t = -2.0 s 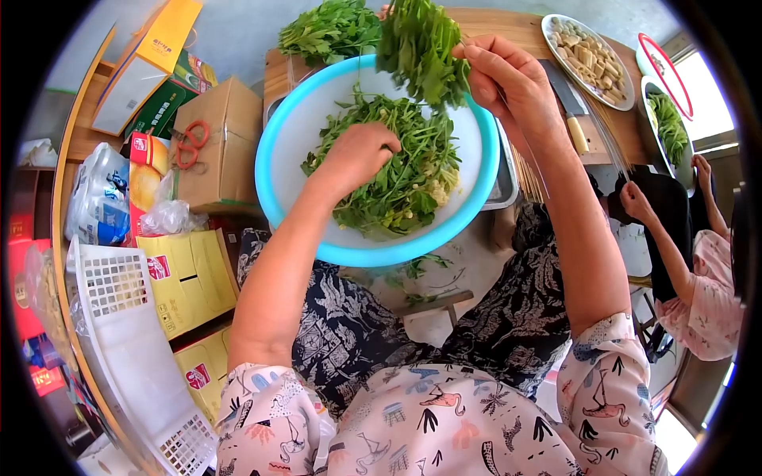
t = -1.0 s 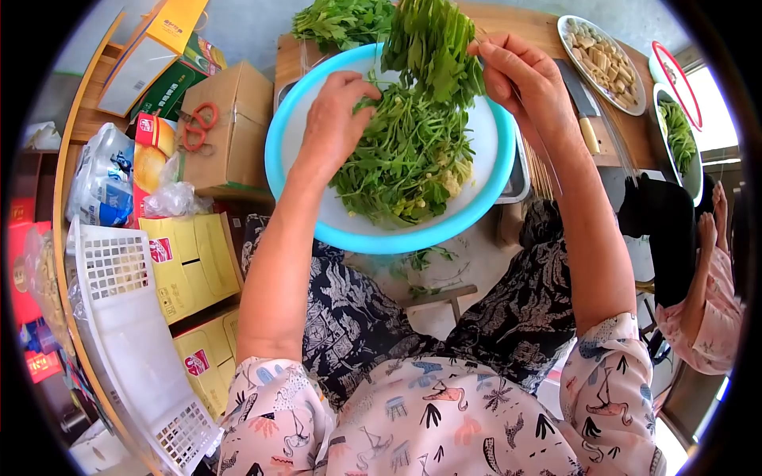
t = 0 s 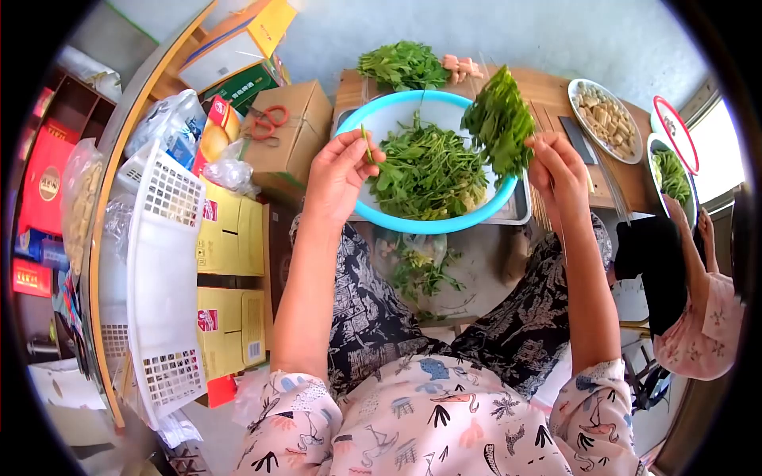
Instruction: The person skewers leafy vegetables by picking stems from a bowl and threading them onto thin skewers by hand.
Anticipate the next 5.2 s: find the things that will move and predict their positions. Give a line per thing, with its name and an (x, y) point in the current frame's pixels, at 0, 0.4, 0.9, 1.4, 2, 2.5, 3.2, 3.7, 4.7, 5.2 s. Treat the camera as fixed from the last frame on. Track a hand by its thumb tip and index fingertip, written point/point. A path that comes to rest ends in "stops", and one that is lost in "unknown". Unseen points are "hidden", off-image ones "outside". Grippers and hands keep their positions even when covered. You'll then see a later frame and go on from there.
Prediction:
skewer of leafy greens: (500, 121) (464, 251) (417, 322) (425, 293) (424, 282) stops
leafy green stem: (370, 157) (400, 220) (368, 247) (384, 235) (383, 225) (385, 223) hidden hidden (389, 222) (390, 223)
left hand: (362, 142)/(366, 137) (388, 195)/(388, 182) (358, 240)/(366, 227) (377, 228)/(387, 220) (377, 219)/(389, 208) (380, 214)/(389, 209) unknown
right hand: (540, 141)/(529, 145) (536, 286)/(524, 288) (486, 359)/(476, 355) (482, 326)/(472, 326) (478, 311)/(469, 311) stops

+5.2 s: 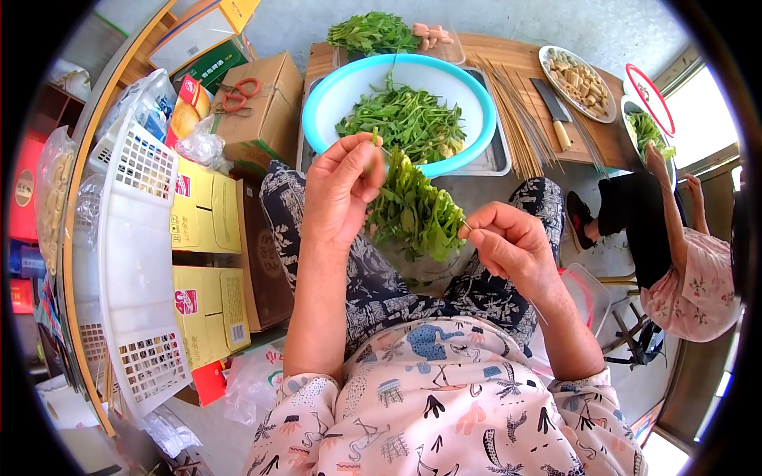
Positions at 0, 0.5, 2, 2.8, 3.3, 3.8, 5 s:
skewer of leafy greens: (418, 207) (416, 207) (471, 119) (444, 158) (389, 140) (354, 108) (396, 3)
leafy green stem: (373, 152) (370, 155) (443, 65) (391, 97) (320, 94) (288, 77) hidden
left hand: (367, 143)/(373, 140) (364, 146)/(370, 142) (444, 46)/(454, 35) (427, 112)/(434, 89) (352, 92)/(366, 77) (322, 78)/(336, 56) (323, 68)/(333, 68)
right hand: (475, 233)/(468, 236) (474, 234)/(467, 238) (577, 134)/(562, 153) (555, 176)/(535, 197) (459, 117)/(443, 143) (474, 89)/(447, 113) outside

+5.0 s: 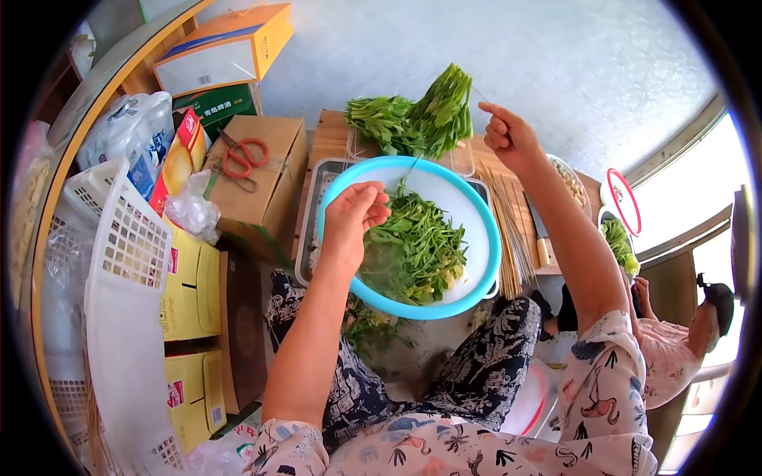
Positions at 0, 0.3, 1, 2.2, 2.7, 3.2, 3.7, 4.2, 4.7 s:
skewer of leafy greens: (442, 112) (429, 75) (394, 117) (399, 122) stops
left hand: (372, 189)/(381, 190) (385, 195)/(394, 197) (380, 195)/(392, 195) (343, 225)/(349, 218) (306, 248)/(318, 241) (318, 248)/(329, 239) (328, 250)/(336, 242) stops
right hand: (493, 106)/(480, 106) (420, 93)/(417, 98) (357, 135)/(358, 136) (546, 233)/(543, 232) (533, 276)/(531, 276) (524, 275)/(525, 274) (521, 276)/(523, 275) (529, 275)/(527, 274) (530, 272)/(527, 276)

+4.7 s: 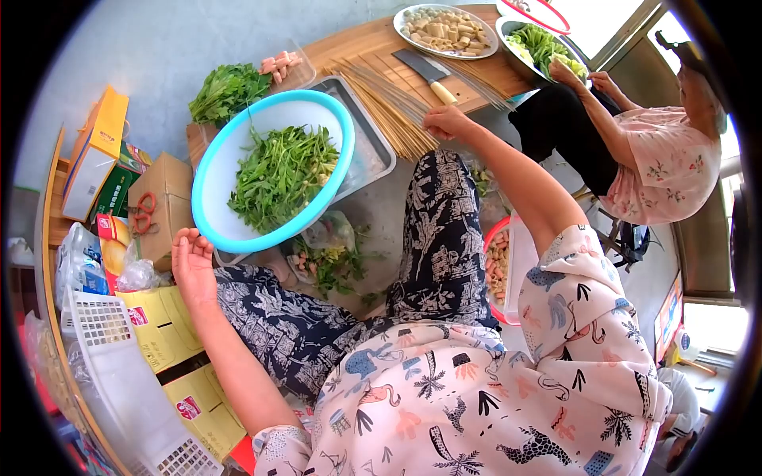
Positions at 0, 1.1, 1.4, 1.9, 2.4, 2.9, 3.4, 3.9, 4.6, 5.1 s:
thin metal skewer: hidden (405, 199) (355, 221) (270, 261) (259, 263) (254, 268) (256, 267) (261, 273) (285, 229) (336, 167)
left hand: (182, 240)/(186, 230) (361, 164)/(376, 155) (306, 185)/(323, 181) (256, 250)/(269, 244) (256, 256)/(271, 250) (250, 264)/(261, 258) (253, 264)/(265, 258) (256, 270)/(267, 263) (301, 244)/(328, 247) (356, 291)/(369, 299)
right hand: (424, 123)/(425, 128) (432, 211)/(436, 219) (475, 143)/(459, 148) (443, 127)/(428, 138) (432, 144)/(425, 148) (415, 168)/(410, 176) (415, 154)/(407, 161) (440, 143)/(444, 143) (357, 167)/(348, 169) (336, 104)/(321, 112)

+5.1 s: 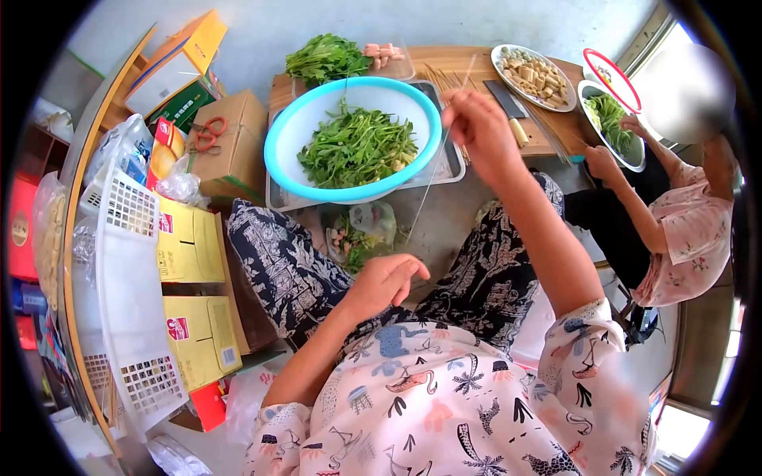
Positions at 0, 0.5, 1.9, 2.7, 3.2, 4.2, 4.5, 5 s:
thin metal skewer: (441, 149) (459, 138) (464, 141) (425, 119) (398, 119) (397, 120) stops
left hand: (415, 264)/(422, 277) (356, 127)/(358, 132) (386, 133)/(387, 131) (325, 72)/(327, 71) (331, 76)/(335, 76) (334, 77)/(339, 78) stops
right hand: (459, 99)/(445, 100) (454, 80)/(442, 80) (447, 75)/(434, 79) (387, 71)/(375, 75) (367, 87)/(356, 87) (366, 93)/(352, 88) stops

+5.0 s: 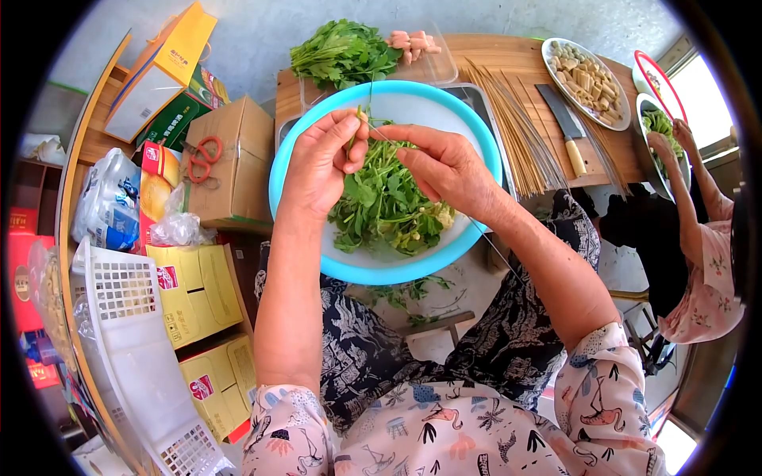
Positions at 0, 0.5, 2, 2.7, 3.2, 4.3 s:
thin metal skewer: (443, 190) (446, 187) (517, 200) (531, 194) (495, 170) (473, 195)
leafy green stem: (352, 138) (361, 138) (465, 132) (488, 143) (451, 128) (416, 154)
leafy green stem: hidden hidden hidden (391, 140) (411, 144) (363, 139)
left hand: (352, 120)/(361, 119) (360, 121)/(369, 119) (418, 167)/(415, 158) (391, 127)/(395, 128) (413, 147)/(415, 146) (371, 125)/(375, 118)
right hand: (404, 154)/(380, 140) (405, 150)/(382, 136) (486, 112)/(467, 115) (504, 115)/(484, 116) (463, 107)/(451, 110) (426, 139)/(416, 146)

